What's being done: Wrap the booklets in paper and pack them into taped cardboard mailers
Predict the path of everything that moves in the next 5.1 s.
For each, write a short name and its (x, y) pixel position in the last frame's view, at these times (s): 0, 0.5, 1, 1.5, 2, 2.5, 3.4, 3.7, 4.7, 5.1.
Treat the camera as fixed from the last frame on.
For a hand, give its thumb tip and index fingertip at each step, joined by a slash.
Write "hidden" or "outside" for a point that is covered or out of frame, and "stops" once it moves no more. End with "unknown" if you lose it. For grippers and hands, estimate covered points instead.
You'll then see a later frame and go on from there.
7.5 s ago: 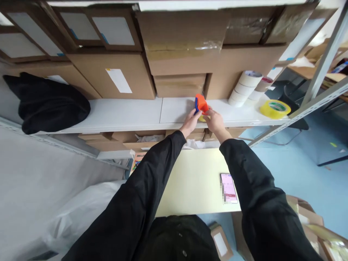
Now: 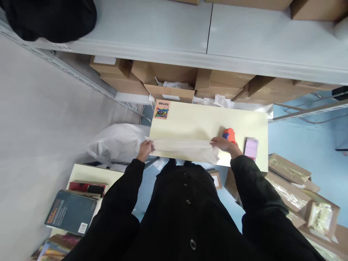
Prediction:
white wrapping paper sheet: (184, 149) (178, 146) (183, 146) (182, 139) (183, 141) stops
right hand: (211, 145)/(213, 147) (212, 143)/(212, 144) (216, 138)/(216, 142) (215, 137)/(217, 130) (211, 147)/(218, 140) (218, 143)/(219, 133) (198, 146)/(206, 137) (200, 148)/(207, 138) (170, 119)/(173, 118) (168, 115)/(170, 115)

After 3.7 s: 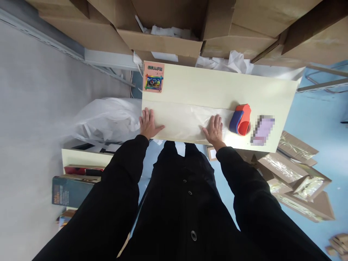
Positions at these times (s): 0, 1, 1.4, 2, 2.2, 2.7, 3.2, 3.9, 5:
small pink illustrated booklet: (154, 78) (154, 78) (154, 78) (157, 83) (157, 84) (160, 119) (158, 119) stops
left hand: (164, 126)/(151, 110) (127, 81)/(142, 84) (130, 75)/(148, 80) (145, 85)/(148, 89) (144, 92)/(147, 92) (147, 128)/(151, 125) unknown
right hand: (203, 128)/(213, 117) (166, 93)/(170, 91) (163, 86)/(166, 85) (159, 89)/(162, 88) (161, 97)/(164, 92) (167, 130)/(167, 126) (167, 130)/(164, 126) (181, 140)/(182, 134) (187, 142)/(185, 138)

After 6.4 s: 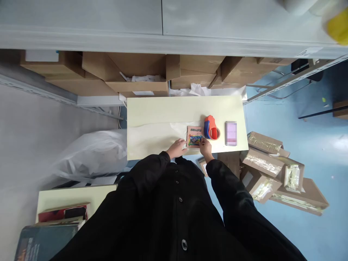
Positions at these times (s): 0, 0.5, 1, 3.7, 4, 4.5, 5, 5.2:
white wrapping paper sheet: (164, 138) (166, 138) (163, 137) (156, 142) (156, 144) (165, 135) (159, 134) (160, 136)
small pink illustrated booklet: (195, 136) (194, 137) (190, 137) (167, 137) (167, 138) (177, 133) (161, 133) (161, 132)
left hand: (186, 151)/(187, 144) (190, 156)/(192, 145) (190, 152)/(191, 142) (162, 138)/(164, 143) (164, 144)/(165, 145) (175, 140)/(176, 146) (159, 140)/(160, 142) (159, 143)/(158, 143)
right hand: (199, 143)/(200, 140) (198, 144)/(201, 140) (193, 144)/(196, 140) (174, 146)/(178, 139) (173, 145)/(175, 140) (177, 142)/(183, 140) (159, 145)/(162, 142) (168, 145)/(170, 142)

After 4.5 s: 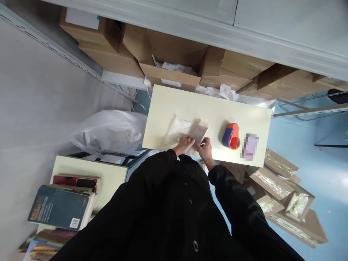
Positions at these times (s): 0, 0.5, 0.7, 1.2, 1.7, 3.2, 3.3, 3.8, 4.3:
white wrapping paper sheet: (188, 132) (181, 130) (181, 131) (181, 132) (177, 131) (161, 98) stops
small pink illustrated booklet: (199, 133) (183, 128) (182, 128) (182, 128) (178, 127) (162, 95) stops
left hand: (195, 140)/(194, 145) (179, 135)/(178, 137) (177, 138)/(176, 137) (175, 138)/(170, 133) (171, 135)/(170, 137) (156, 113)/(156, 107) (156, 114)/(156, 108) (158, 136)/(158, 130) (171, 161)/(169, 152)
right hand: (197, 142)/(202, 141) (178, 140)/(180, 137) (186, 142)/(187, 139) (185, 141)/(189, 133) (184, 141)/(185, 132) (170, 115)/(173, 108) (172, 116)/(174, 111) (191, 144)/(191, 141) (201, 152)/(199, 149)

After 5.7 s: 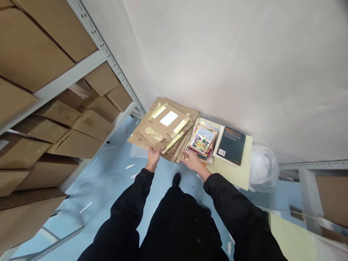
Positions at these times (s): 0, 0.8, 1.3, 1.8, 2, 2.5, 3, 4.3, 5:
brown cardboard mailer with white label: (163, 124) (161, 124) (155, 123) (194, 122) (268, 171) outside outside outside outside
left hand: (160, 147)/(157, 145) (151, 136)/(149, 137) (145, 137)/(141, 135) (166, 123)/(154, 106) (212, 142)/(209, 129) outside outside outside outside
right hand: (181, 160)/(180, 153) (176, 124)/(180, 114) (176, 112)/(180, 112) (244, 128)/(258, 119) (341, 218)/outside outside outside outside outside

